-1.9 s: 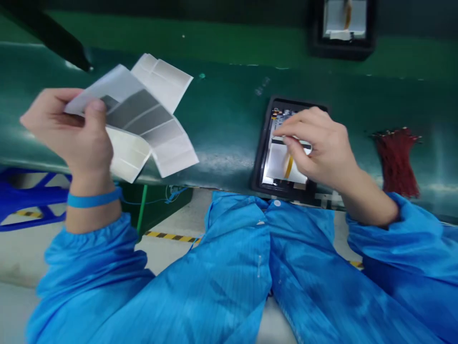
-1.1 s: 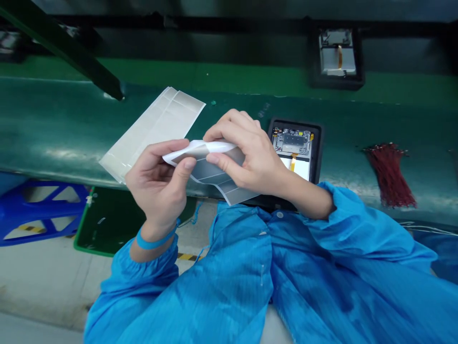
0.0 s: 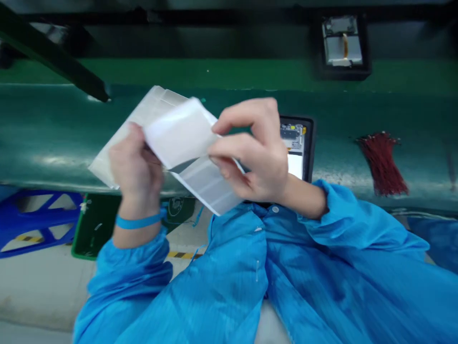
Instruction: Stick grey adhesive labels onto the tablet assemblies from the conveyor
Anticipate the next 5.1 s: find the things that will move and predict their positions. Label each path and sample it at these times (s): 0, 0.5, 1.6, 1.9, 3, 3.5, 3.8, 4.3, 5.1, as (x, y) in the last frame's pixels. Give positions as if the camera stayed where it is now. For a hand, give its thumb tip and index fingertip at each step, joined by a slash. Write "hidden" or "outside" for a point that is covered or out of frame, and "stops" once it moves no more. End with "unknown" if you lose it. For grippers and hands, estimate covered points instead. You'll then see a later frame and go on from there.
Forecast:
backing sheet of grey labels: (195, 158) (195, 141) stops
left hand: (132, 117)/(145, 140) (241, 183)/(242, 172) (262, 194)/(274, 185) (260, 195)/(271, 184) (277, 181)/(289, 173) (311, 176)/(298, 179) (297, 176)/(291, 179) (293, 179)/(285, 182) (275, 198)/(283, 194)
right hand: (219, 151)/(207, 154) (287, 187)/(287, 193) (282, 186)/(282, 189) (288, 192)/(285, 186) (332, 139)/(330, 140) (310, 178)/(291, 171) (305, 176)/(296, 176) (301, 183)/(300, 187) (296, 189)/(295, 196)

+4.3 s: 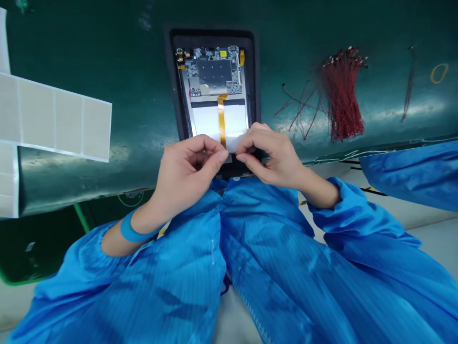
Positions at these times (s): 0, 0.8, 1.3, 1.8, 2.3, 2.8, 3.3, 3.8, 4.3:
tablet assembly in black tray: (216, 98) (216, 98) (216, 98) (216, 98) (222, 107) (216, 111) (214, 68) outside outside
grey adhesive label: hidden (219, 159) (224, 158) outside stops
left hand: (227, 153)/(221, 157) (219, 177)/(227, 170) (224, 175)/(233, 168) (177, 91)/(178, 80) (182, 52)/(174, 49) (165, 50)/(161, 48) outside/(23, 4) (23, 18)/(19, 25) outside/(1, 0)
right hand: (239, 155)/(242, 160) (241, 161)/(245, 167) (242, 161)/(243, 167) (248, 159)/(243, 152) (250, 161)/(244, 156) (249, 162)/(244, 157) (227, 131)/(221, 135) outside (226, 70)/(223, 70)

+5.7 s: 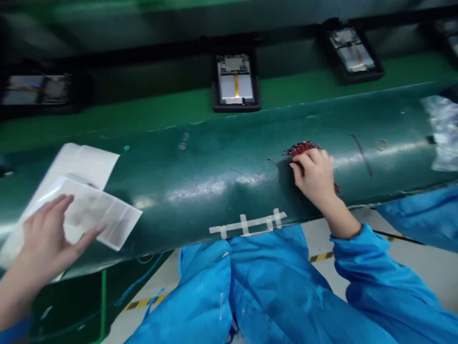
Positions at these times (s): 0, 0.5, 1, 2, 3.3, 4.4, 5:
tablet assembly in black tray: (39, 91) (45, 76) (83, 65) (215, 177) (221, 178) stops
thin red wire: hidden hidden hidden hidden hidden (312, 113) (236, 216)
right hand: (294, 164)/(294, 165) (213, 173)/(209, 174) (208, 175)/(205, 176) (211, 108)/(211, 114) (312, 132)/(311, 140) (307, 111)/(310, 115) (249, 215)/(244, 207)

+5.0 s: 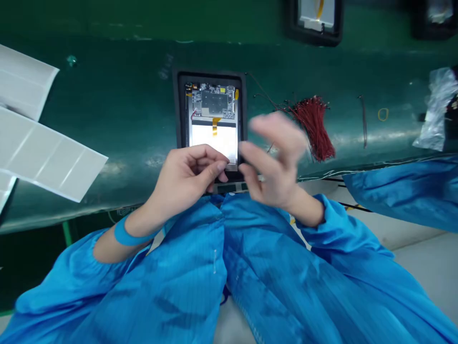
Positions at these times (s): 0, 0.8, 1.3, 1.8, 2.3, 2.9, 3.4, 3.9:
backing sheet of grey labels: (43, 155) (43, 155) (43, 155) (43, 155) (43, 155) (32, 152) outside (31, 226)
thin red wire: (230, 165) (214, 171) (219, 176) (226, 175) (231, 174) hidden hidden hidden
left hand: (231, 165)/(228, 168) (200, 179)/(203, 168) (206, 187)/(211, 177) (215, 192)/(221, 181) (224, 190)/(223, 182) (30, 149)/outside unknown
right hand: (249, 161)/(247, 144) (229, 174)/(226, 181) (234, 177)/(231, 183) (236, 176)/(233, 182) (239, 173)/(235, 177) (226, 148)/(221, 144) (8, 151)/outside outside/(11, 155)

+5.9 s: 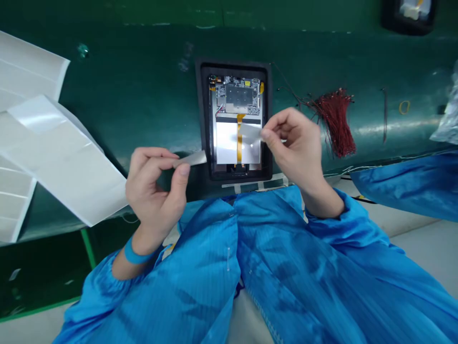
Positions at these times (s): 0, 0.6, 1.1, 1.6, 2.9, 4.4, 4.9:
tablet assembly in black tray: (236, 122) (236, 122) (236, 122) (236, 122) (236, 122) (237, 124) (223, 71)
grey adhesive label: (250, 136) (232, 169) (232, 171) (230, 170) (206, 118) stops
grey adhesive label: (192, 160) (192, 154) (228, 161) (223, 155) (159, 61) outside outside
left hand: (190, 167)/(183, 168) (208, 182)/(202, 165) (220, 188)/(224, 167) (223, 188)/(225, 168) (197, 138)/(182, 88) (112, 32)/outside (96, 49)/(42, 11)
right hand: (259, 130)/(266, 136) (239, 166)/(241, 170) (240, 167)/(241, 172) (241, 164)/(239, 166) (253, 181)/(248, 166) (250, 177)/(247, 183) (227, 124)/(222, 134)

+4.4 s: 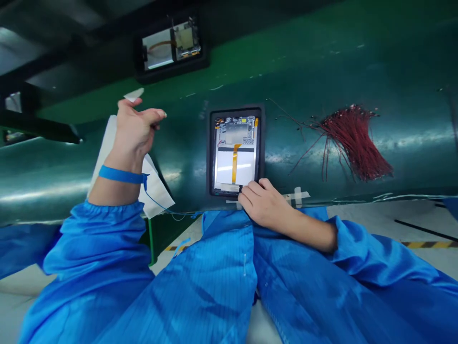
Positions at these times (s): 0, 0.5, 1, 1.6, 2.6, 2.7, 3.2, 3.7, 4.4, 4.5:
tablet assembly in black tray: (235, 153) (226, 115) (228, 115) (229, 115) outside outside outside outside outside outside
tablet assembly in black tray: (170, 46) (170, 46) (170, 46) (170, 46) (211, 28) (214, 26) (216, 78) (220, 125) (227, 145) (227, 146)
grey adhesive label: (134, 95) (148, 92) (97, 87) (169, 124) (155, 33) (154, 25) (147, 85) (158, 137) (164, 159) (166, 158)
left hand: (166, 106)/(140, 99) (160, 115)/(142, 103) (139, 128)/(106, 100) (203, 153)/(181, 134) unknown
right hand: (242, 197)/(245, 202) (225, 154)/(225, 160) (287, 116)/(286, 110) (236, 169)/(240, 161) (257, 42)/(256, 40) (232, 50)/(238, 47) (239, 95)/(244, 88) (383, 4)/(380, 2) (257, 109)/(250, 94) (258, 111)/(251, 95)

